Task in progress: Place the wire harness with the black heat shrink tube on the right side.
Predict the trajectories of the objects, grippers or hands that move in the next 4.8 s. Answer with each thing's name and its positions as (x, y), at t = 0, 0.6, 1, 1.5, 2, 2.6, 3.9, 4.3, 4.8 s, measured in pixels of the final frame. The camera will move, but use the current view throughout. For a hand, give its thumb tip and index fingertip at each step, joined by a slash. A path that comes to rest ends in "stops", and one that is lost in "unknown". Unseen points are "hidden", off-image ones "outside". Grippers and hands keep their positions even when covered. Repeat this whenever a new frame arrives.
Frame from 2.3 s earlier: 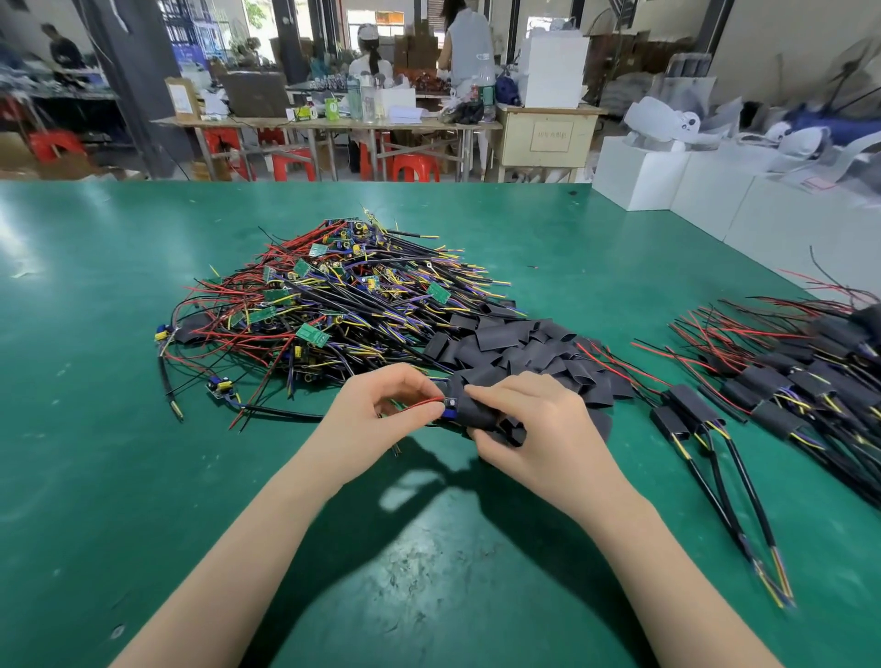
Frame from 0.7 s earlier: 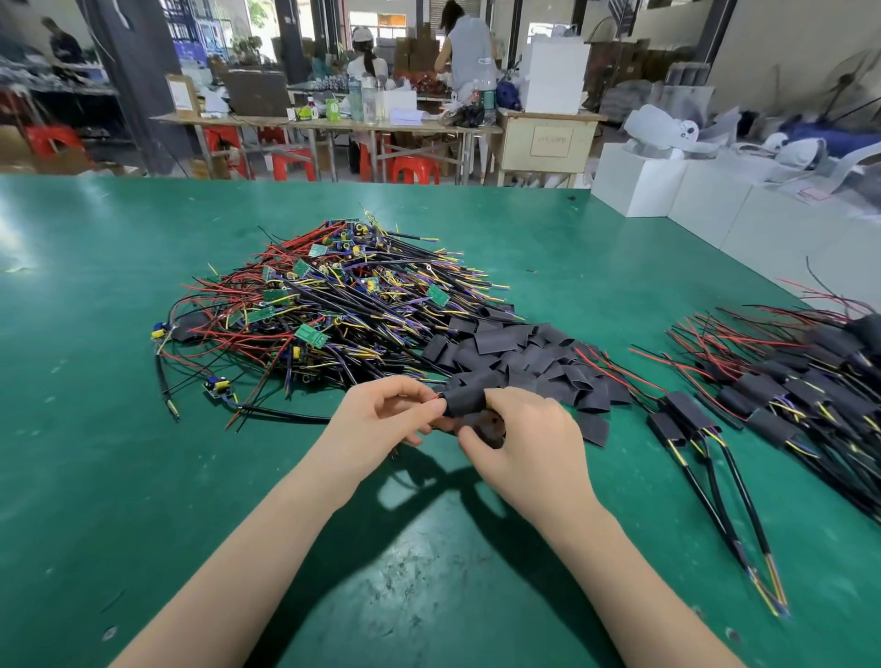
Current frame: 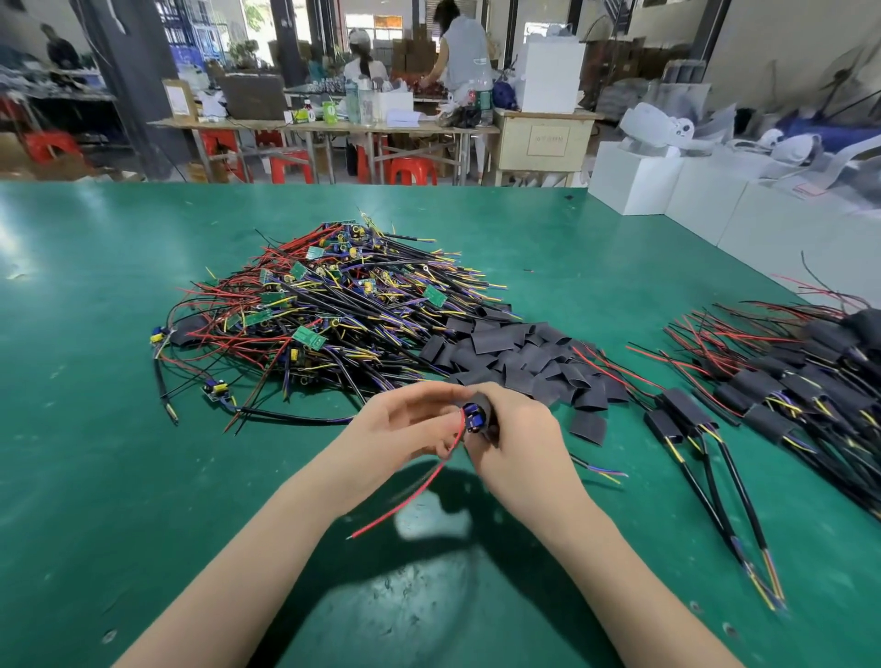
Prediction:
wire harness with small circuit board: (472, 417) (452, 403) (447, 380) (438, 409) (441, 403) (443, 413) (446, 415) (447, 425) (446, 399)
black heat shrink tube: (482, 412) (467, 400) (459, 391) (459, 419) (455, 406) (462, 418) (463, 419) (458, 422) (467, 395)
black heat shrink tube: (588, 426) (588, 426) (588, 426) (588, 426) (588, 426) (588, 426) (588, 426) (607, 442) (652, 481)
left hand: (464, 423)/(479, 399) (443, 410)/(453, 395) (448, 387)/(450, 387) (444, 393)/(441, 387) (432, 401)/(437, 398) (434, 407)/(438, 404) (435, 420)/(437, 405) (431, 431)/(438, 431) (439, 417)/(433, 405)
right hand: (474, 430)/(457, 398) (457, 431)/(450, 349) (448, 409)/(442, 361) (447, 429)/(436, 409) (446, 418)/(458, 386) (454, 432)/(460, 415) (447, 441)/(450, 402) (458, 440)/(442, 398) (461, 404)/(454, 384)

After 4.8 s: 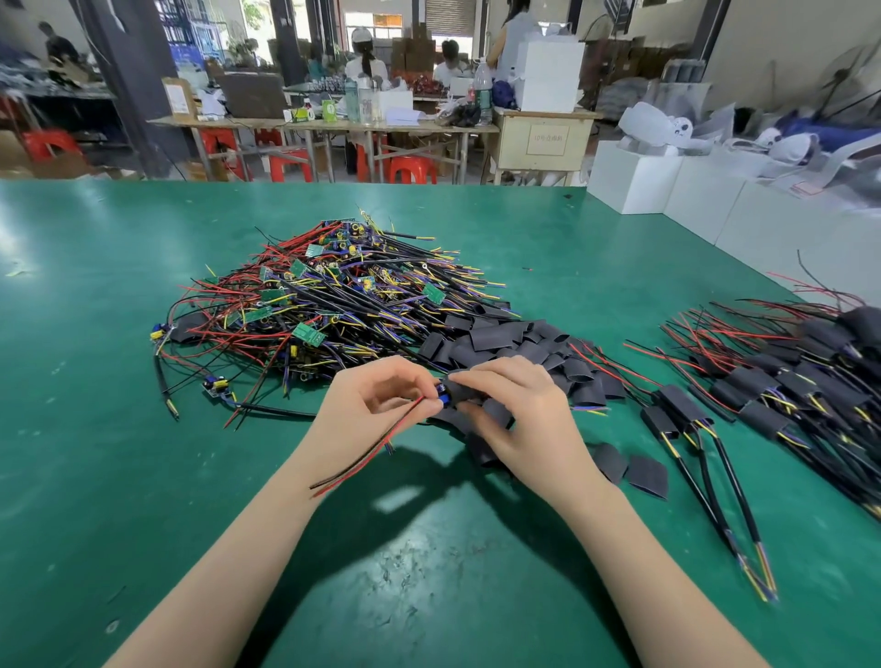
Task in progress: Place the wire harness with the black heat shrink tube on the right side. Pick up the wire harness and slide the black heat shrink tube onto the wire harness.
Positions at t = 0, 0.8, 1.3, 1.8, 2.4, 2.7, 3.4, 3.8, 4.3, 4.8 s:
wire harness with small circuit board: (445, 394) (441, 389) (439, 389) (444, 377) (642, 407) (636, 408) (623, 402) stops
black heat shrink tube: (465, 390) (456, 386) (453, 385) (452, 374) (634, 402) (629, 403) (621, 399) stops
black heat shrink tube: (608, 461) (608, 461) (608, 461) (608, 461) (608, 461) (608, 461) (615, 481) (619, 493) (508, 400) (529, 398)
left hand: (438, 412)/(432, 400) (438, 408)/(431, 396) (437, 404)/(430, 381) (428, 391)/(438, 357) (432, 401)/(448, 391) (439, 405)/(447, 397) (403, 383)/(420, 375) (396, 376)/(407, 370) (352, 375)/(364, 360) (312, 369)/(309, 324)
right hand: (459, 399)/(453, 380) (461, 407)/(456, 403) (479, 402)/(472, 391) (486, 375)/(474, 355) (652, 426)/(658, 412) (636, 390)/(635, 374) (600, 507)/(619, 457) (626, 521)/(650, 463) (502, 414)/(500, 396) (529, 401)/(513, 383)

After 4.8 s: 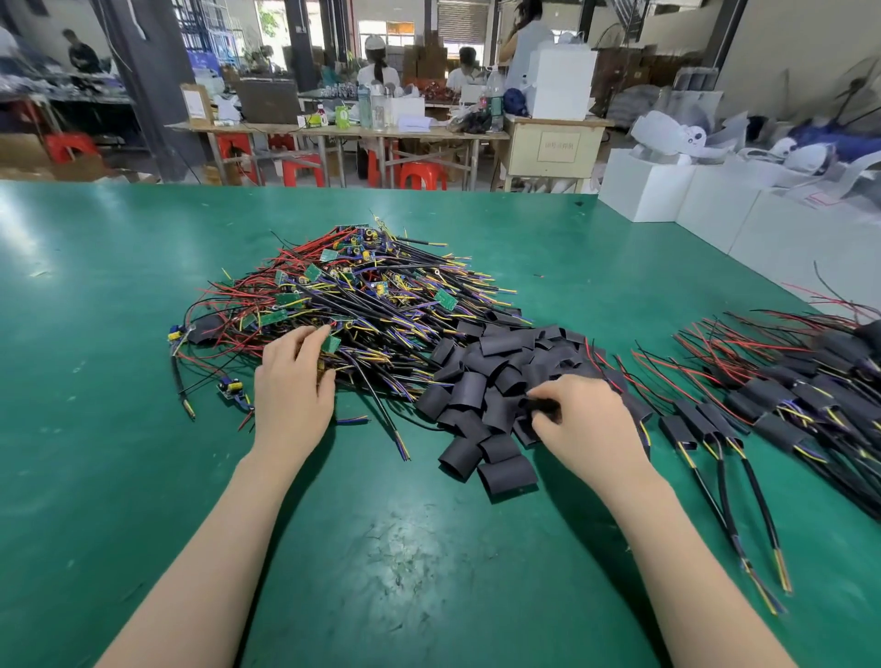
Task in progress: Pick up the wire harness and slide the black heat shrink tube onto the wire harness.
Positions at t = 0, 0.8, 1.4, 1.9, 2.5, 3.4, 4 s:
wire harness with small circuit board: (329, 344) (332, 387) (308, 311) (322, 311) (358, 333) (444, 405) (437, 407)
black heat shrink tube: hidden hidden (518, 414) (499, 409) (517, 379) (480, 396) (473, 410)
left hand: (326, 372)/(324, 328) (332, 395)/(339, 377) (311, 318)/(304, 300) (331, 319)/(322, 298) (369, 348)/(365, 323) (426, 402)/(441, 394) (426, 393)/(437, 392)
right hand: (541, 409)/(525, 390) (516, 448)/(510, 423) (516, 423)/(518, 407) (487, 424)/(491, 407) (519, 392)/(523, 373) (482, 410)/(483, 388) (482, 423)/(468, 388)

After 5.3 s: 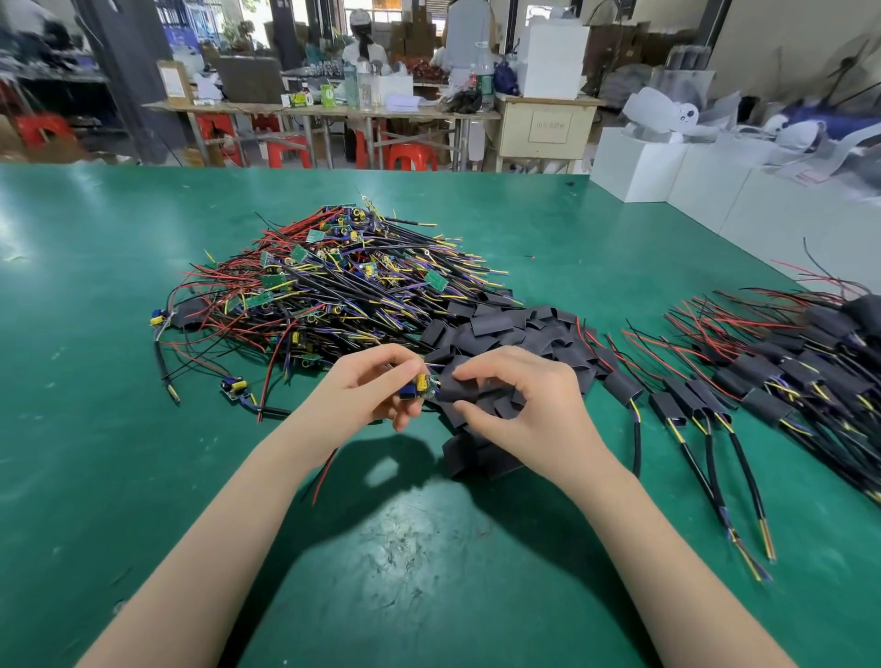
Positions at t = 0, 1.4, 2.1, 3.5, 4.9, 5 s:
wire harness with small circuit board: (420, 384) (421, 394) (430, 391) (431, 371) (444, 371) (445, 371)
left hand: (419, 364)/(426, 380) (426, 370)/(426, 379) (426, 386)/(432, 387) (414, 374)/(423, 363) (435, 372)/(440, 391) (437, 372)/(439, 391)
right hand: (463, 401)/(461, 375) (455, 405)/(451, 377) (461, 402)/(456, 371) (461, 385)/(481, 373) (476, 392)/(473, 350) (477, 390)/(476, 348)

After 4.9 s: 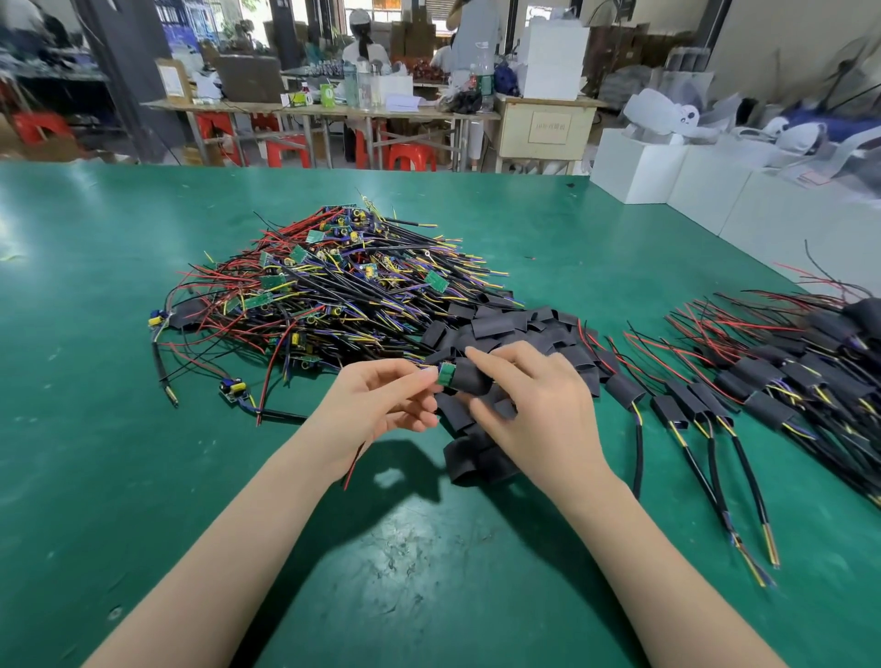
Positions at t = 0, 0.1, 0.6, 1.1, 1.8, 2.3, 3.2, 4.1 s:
right hand: (477, 395)/(475, 352) (479, 393)/(478, 350) (469, 411)/(460, 364) (470, 394)/(501, 412) (457, 405)/(498, 417) (462, 387)/(466, 356) (467, 404)/(487, 376) (479, 397)/(486, 353)

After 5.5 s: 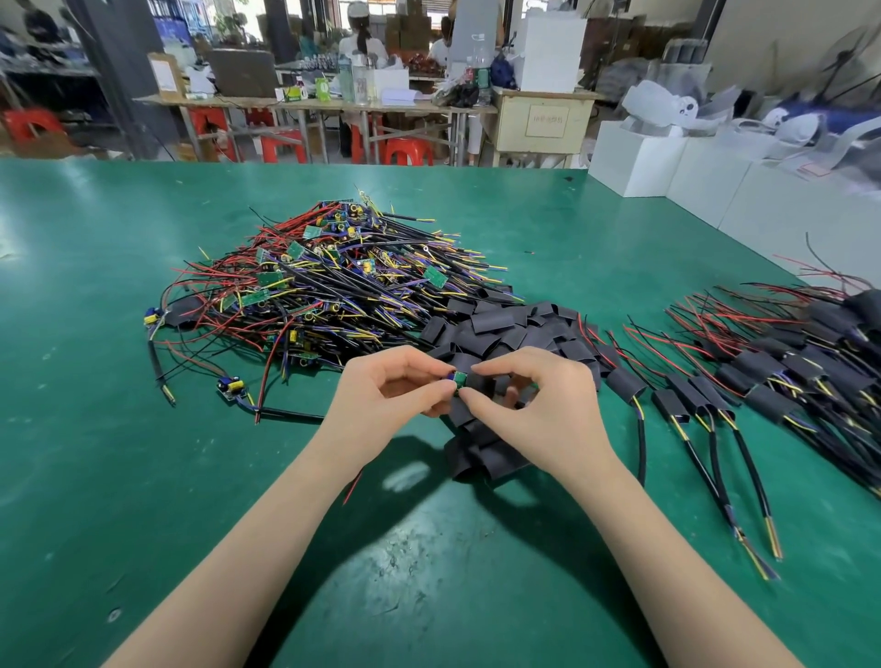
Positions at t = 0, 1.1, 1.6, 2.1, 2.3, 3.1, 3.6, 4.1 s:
wire harness with small circuit board: (458, 379) (451, 389) (447, 396) (447, 396) (447, 395) (456, 403) (475, 379) (658, 377)
black heat shrink tube: (479, 383) (464, 386) (470, 399) (468, 395) (467, 395) (471, 402) (483, 379) (655, 372)
left hand: (446, 389)/(448, 378) (438, 391)/(443, 393) (442, 409)/(446, 387) (443, 407)/(448, 385) (444, 407)/(446, 389) (446, 410)/(444, 396) (426, 367)/(430, 351) (402, 358)/(408, 340)
right hand: (465, 389)/(471, 372) (489, 390)/(476, 378) (463, 416)/(464, 391) (478, 415)/(468, 380) (475, 416)/(459, 376) (472, 421)/(454, 379) (484, 390)/(476, 355) (650, 389)/(674, 384)

